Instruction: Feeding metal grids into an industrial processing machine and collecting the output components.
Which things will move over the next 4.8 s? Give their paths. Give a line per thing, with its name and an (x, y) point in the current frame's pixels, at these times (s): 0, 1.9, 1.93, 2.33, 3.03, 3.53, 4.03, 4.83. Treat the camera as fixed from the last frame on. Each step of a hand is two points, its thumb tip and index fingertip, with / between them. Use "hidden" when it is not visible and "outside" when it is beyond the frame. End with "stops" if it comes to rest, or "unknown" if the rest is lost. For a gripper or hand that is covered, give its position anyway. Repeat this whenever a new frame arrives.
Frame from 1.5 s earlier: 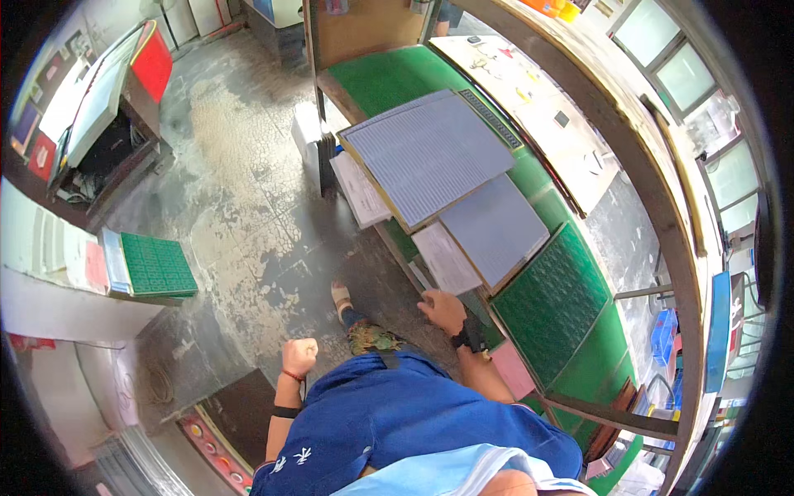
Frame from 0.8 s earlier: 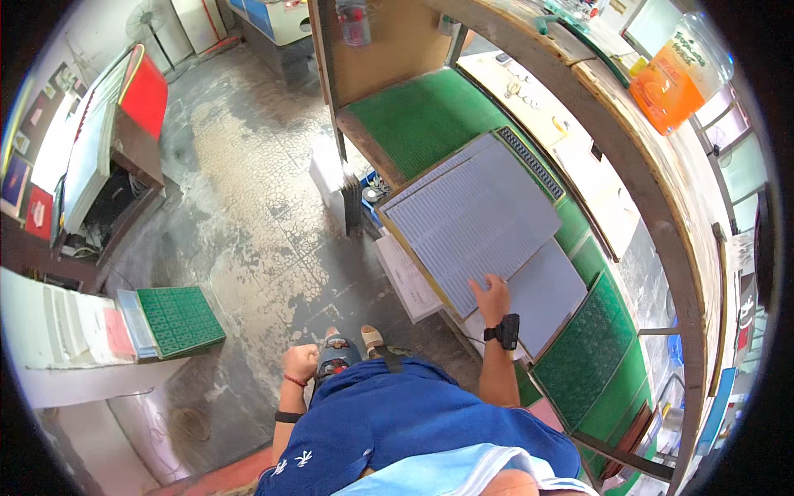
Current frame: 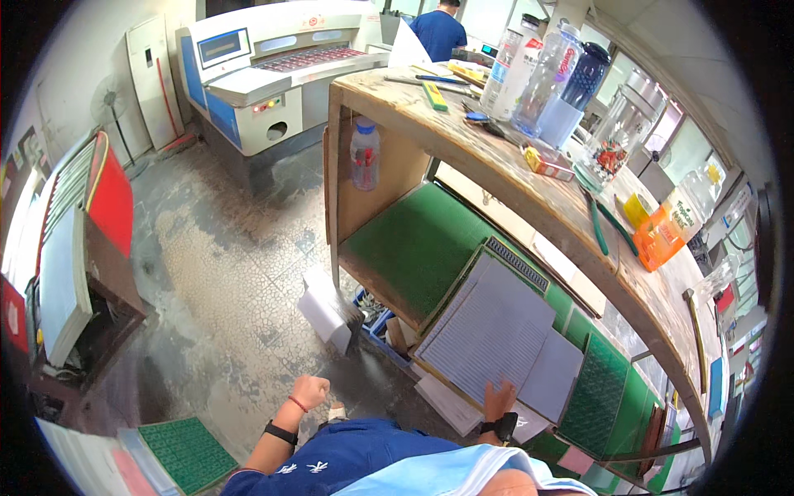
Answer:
left hand: (325, 390)/(326, 392) (343, 383)/(345, 386) (344, 382)/(346, 385) (352, 381)/(354, 384) (361, 379)/(362, 383) (360, 378)/(361, 381) (360, 376)/(360, 380) (346, 383)/(344, 387)
right hand: (488, 386)/(503, 380) (487, 416)/(496, 416) (487, 416)/(496, 416) (489, 420)/(497, 420) (488, 431)/(495, 431) (487, 434)/(495, 435) (485, 432)/(492, 434) (474, 426)/(483, 425)

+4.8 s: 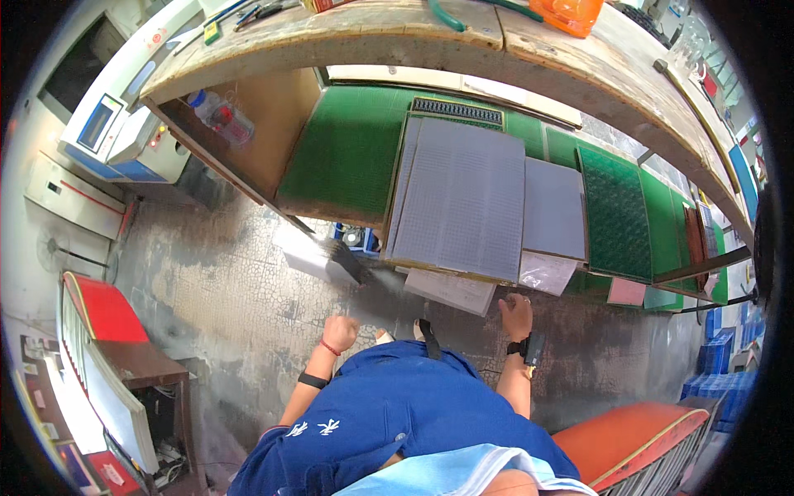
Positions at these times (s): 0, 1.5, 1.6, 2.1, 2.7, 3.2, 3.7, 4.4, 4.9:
left hand: (352, 325)/(354, 329) (296, 356)/(300, 358) (278, 353)/(281, 355) (226, 354)/(228, 356) (197, 321)/(198, 323) (206, 248)/(210, 248) (197, 192)/(199, 194) (225, 176)/(226, 179) (258, 141)/(258, 145)
right hand: (503, 303)/(512, 298) (410, 252)/(422, 253) (390, 256)/(400, 253) (303, 259)/(314, 260) (252, 182)/(266, 174) (242, 188)/(254, 179) (250, 186)/(266, 187) (241, 189)/(262, 183) (245, 193)/(260, 191)

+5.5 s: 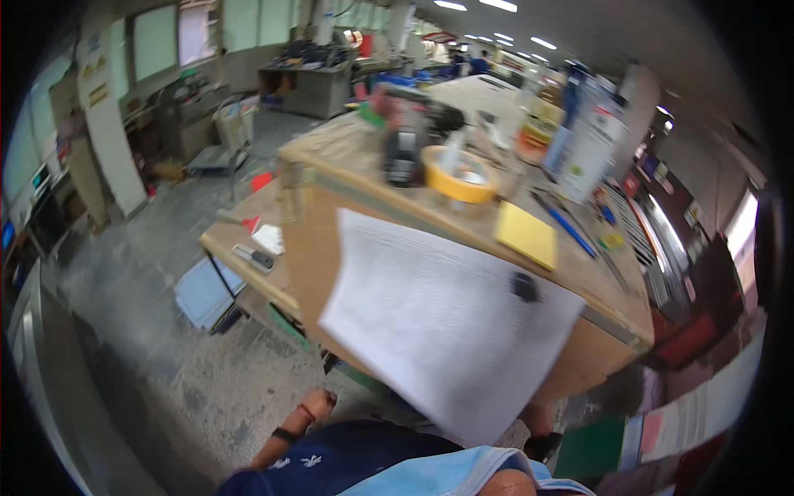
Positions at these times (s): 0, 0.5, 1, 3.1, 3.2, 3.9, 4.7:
left hand: (332, 401)/(331, 403) (270, 372)/(271, 375) (263, 379)/(262, 383) (300, 399)/(298, 400) (303, 405)/(300, 405) (363, 469)/(362, 467) (384, 444)/(381, 443)
right hand: (507, 418)/(516, 405) (503, 437)/(522, 431) (488, 394)/(503, 394) (478, 444)/(476, 447) (476, 451)/(473, 454) outside outside

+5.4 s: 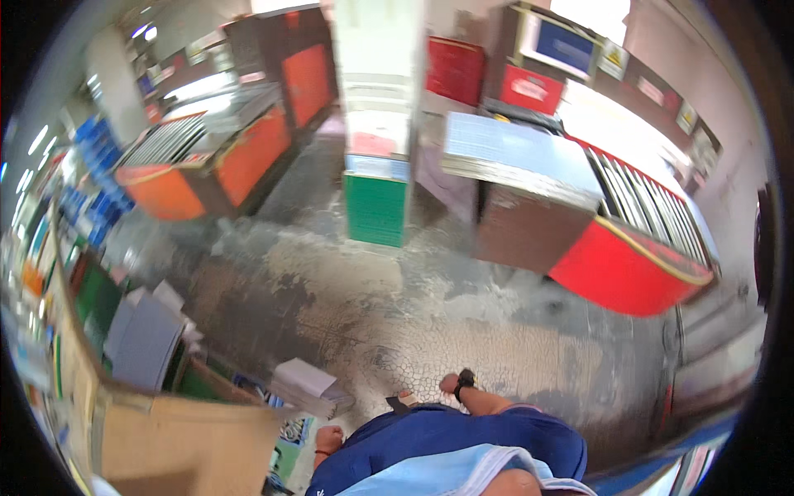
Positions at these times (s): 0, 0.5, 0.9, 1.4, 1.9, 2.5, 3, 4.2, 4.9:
left hand: (339, 433)/(340, 433) (370, 383)/(366, 381) (387, 343)/(384, 341) (377, 325)/(377, 324) (370, 321)/(369, 324) (354, 334)/(354, 335) (315, 304)/(316, 306) (266, 277)/(269, 281) (250, 282)/(254, 285)
right hand: (434, 388)/(437, 388) (474, 383)/(475, 384) (450, 425)/(453, 425) (422, 426)/(425, 427) (470, 356)/(471, 358) (456, 304)/(459, 305) (421, 318)/(423, 319) (327, 226)/(329, 226) (271, 222)/(272, 224)

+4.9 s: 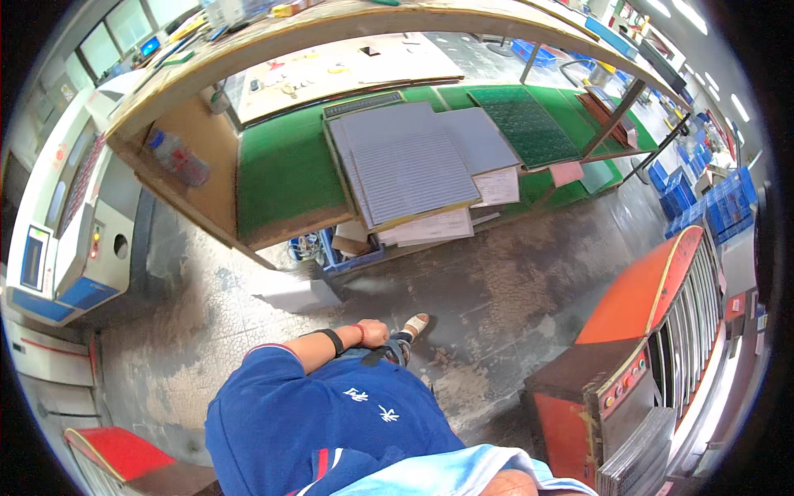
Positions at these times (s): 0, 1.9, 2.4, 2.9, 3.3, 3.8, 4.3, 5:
left hand: (383, 342)/(381, 342) (458, 179)/(445, 169) (562, 172)/(560, 156) (561, 164)/(556, 156) (568, 168)/(559, 166) (621, 185)/(612, 181) (618, 179)/(611, 175) (629, 170)/(622, 166)
right hand: (464, 416)/(461, 415) (562, 306)/(561, 305) (585, 284)/(584, 284) (598, 263)/(596, 263) (606, 255)/(605, 256) (636, 231)/(634, 232) (676, 229)/(677, 230) (685, 248)/(683, 255)

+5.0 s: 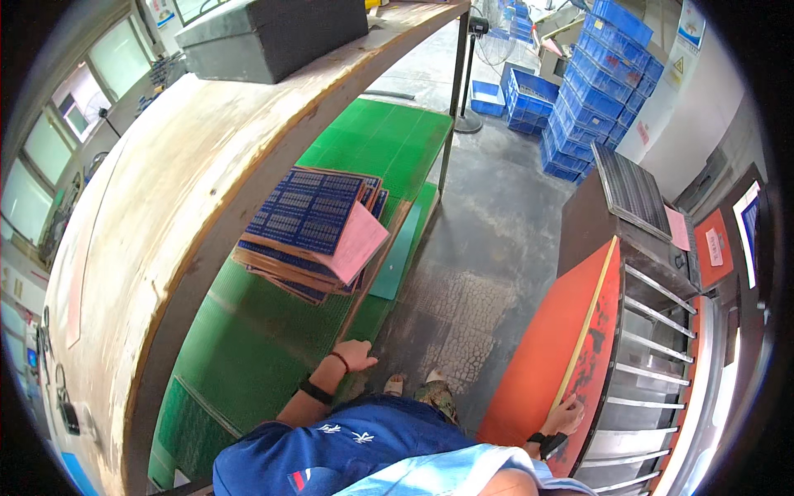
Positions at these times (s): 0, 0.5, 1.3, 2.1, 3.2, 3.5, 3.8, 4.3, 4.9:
left hand: (375, 360)/(364, 351) (418, 306)/(406, 298) (447, 244)/(435, 241) (426, 194)/(415, 194) (425, 205)/(413, 209) (419, 215)/(406, 217) (423, 212)/(409, 214) (448, 201)/(437, 202) (486, 195)/(479, 190)
right hand: (576, 396)/(575, 404) (588, 358)/(584, 371) (588, 237)/(589, 243) (518, 155)/(518, 155) (482, 130)/(482, 131) (473, 127)/(473, 126) (480, 133)/(480, 133) (533, 155)/(534, 156) (591, 203)/(591, 205)

